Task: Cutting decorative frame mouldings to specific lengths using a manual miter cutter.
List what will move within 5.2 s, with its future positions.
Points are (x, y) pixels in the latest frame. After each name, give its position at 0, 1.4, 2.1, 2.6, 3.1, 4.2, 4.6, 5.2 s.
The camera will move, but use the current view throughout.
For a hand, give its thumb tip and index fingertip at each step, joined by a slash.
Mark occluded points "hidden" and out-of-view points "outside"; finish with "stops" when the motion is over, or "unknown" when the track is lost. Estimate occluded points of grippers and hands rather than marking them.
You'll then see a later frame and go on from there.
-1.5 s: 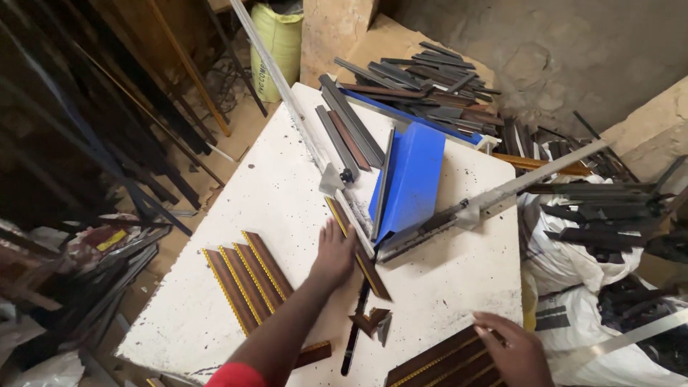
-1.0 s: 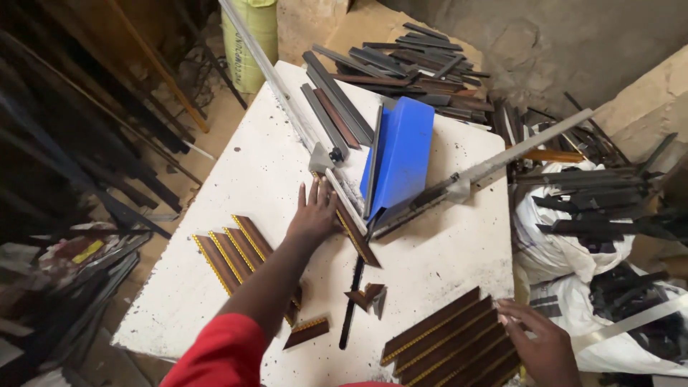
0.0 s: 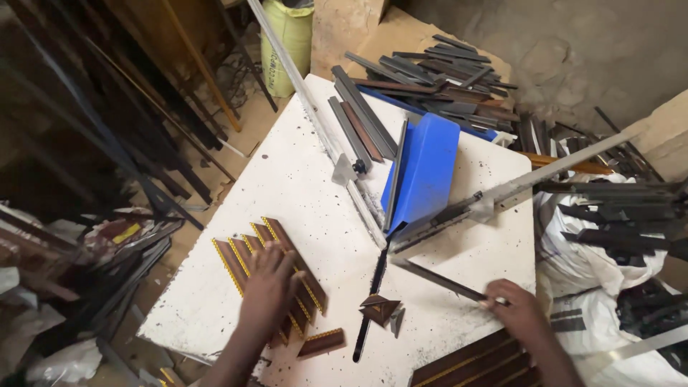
brown gold-trimmed moulding strip: (296, 263) (286, 240) (301, 271) (269, 274) stops
brown gold-trimmed moulding strip: (443, 282) (362, 221) (316, 269) (266, 288) stops
brown gold-trimmed moulding strip: (460, 356) (460, 356) (458, 322) (361, 263) (370, 236) (303, 289) (278, 276) (278, 276)
brown gold-trimmed moulding strip: (471, 364) (471, 364) (471, 364) (471, 364) (471, 364) (407, 289) (359, 255) (364, 242)
left hand: (307, 274)/(295, 251) (362, 228)/(351, 187) (326, 267)/(320, 243) (361, 262)/(353, 236) (364, 245)/(358, 202) (330, 280)/(323, 263) (357, 263)/(351, 238) (362, 250)/(356, 210)
right hand: (483, 303)/(485, 299) (507, 334)/(507, 317) (499, 333)/(501, 324) (445, 318)/(444, 305) (517, 352)/(516, 337) (446, 312)/(448, 302) (436, 309)/(434, 297) (520, 359)/(518, 345)

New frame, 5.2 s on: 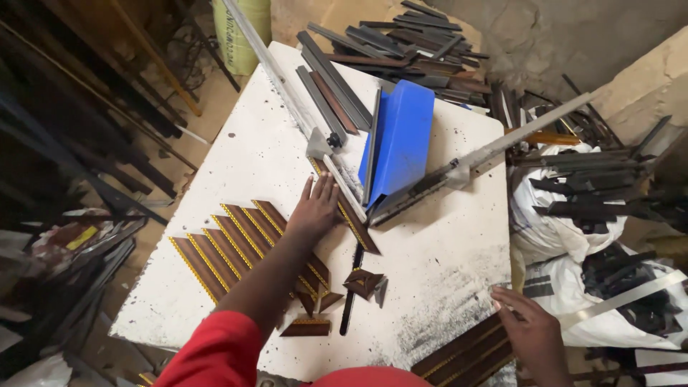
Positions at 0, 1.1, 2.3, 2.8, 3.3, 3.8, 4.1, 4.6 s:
brown gold-trimmed moulding strip: (347, 211) (292, 227) (279, 210) (279, 210) (272, 226) (263, 232) stops
brown gold-trimmed moulding strip: (458, 343) (402, 255) (346, 213) (342, 211) (304, 241) (277, 227) stops
brown gold-trimmed moulding strip: (470, 356) (470, 356) (470, 356) (464, 349) (393, 257) (342, 230) (342, 213) (344, 209)
left hand: (345, 221)/(336, 182) (313, 243)/(297, 217) (343, 217)/(329, 178) (343, 218)/(330, 175) (318, 251)/(310, 238) (340, 237)/(334, 214) (322, 220)/(334, 196) (342, 219)/(331, 178)
right hand: (498, 305)/(496, 293) (447, 285)/(443, 272) (503, 317)/(502, 306) (499, 328)/(486, 308) (426, 284)/(425, 269) (429, 310)/(426, 299) (488, 328)/(485, 317) (515, 342)/(514, 328)

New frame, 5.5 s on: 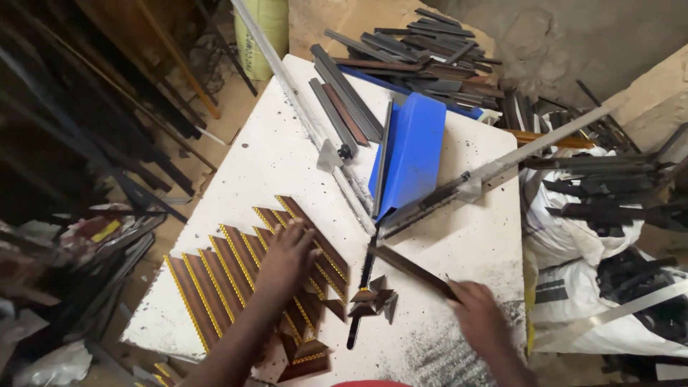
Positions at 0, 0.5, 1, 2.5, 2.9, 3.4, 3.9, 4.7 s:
brown gold-trimmed moulding strip: (316, 238) (294, 225) (294, 225) (294, 225) hidden hidden hidden hidden
brown gold-trimmed moulding strip: (417, 274) (355, 236) (353, 218) (290, 236) hidden hidden hidden hidden
bunch of brown gold-trimmed mouldings: (226, 287) (226, 287) (226, 287) (200, 320) (212, 321) outside outside outside
left hand: (322, 251)/(315, 228) (342, 242)/(343, 215) (347, 227)/(341, 186) (184, 285)/(156, 275) (256, 256)/(221, 255) (270, 259)/(268, 226) (218, 267)/(258, 244) (191, 274)/(218, 265)
right hand: (451, 304)/(448, 282) (455, 321)/(455, 300) (484, 341)/(484, 320) (326, 243)/(325, 228) (270, 259)/(286, 256) (263, 291)/(278, 220) (282, 297)/(290, 248) (323, 372)/(299, 353)

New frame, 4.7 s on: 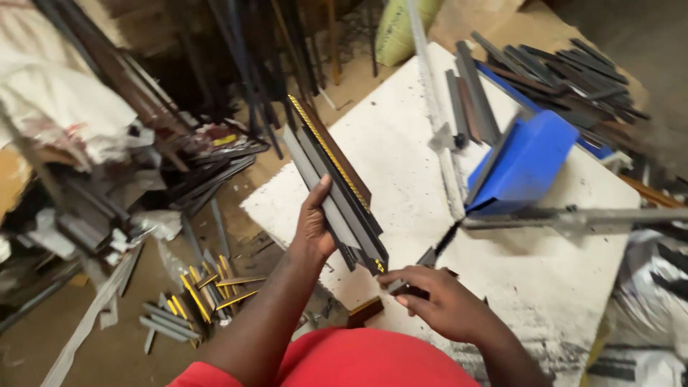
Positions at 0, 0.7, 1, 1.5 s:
bunch of brown gold-trimmed mouldings: (337, 188) (299, 256) (283, 285) (274, 342)
small triangular moulding offcut: (400, 287) (383, 168) stops
left hand: (326, 177)/(344, 182) (274, 274)/(312, 251) (269, 319)/(291, 287) (215, 363)/(238, 350)
right hand: (402, 297)/(385, 275) (384, 256)/(379, 236) (298, 308)/(294, 266) outside/(257, 365)

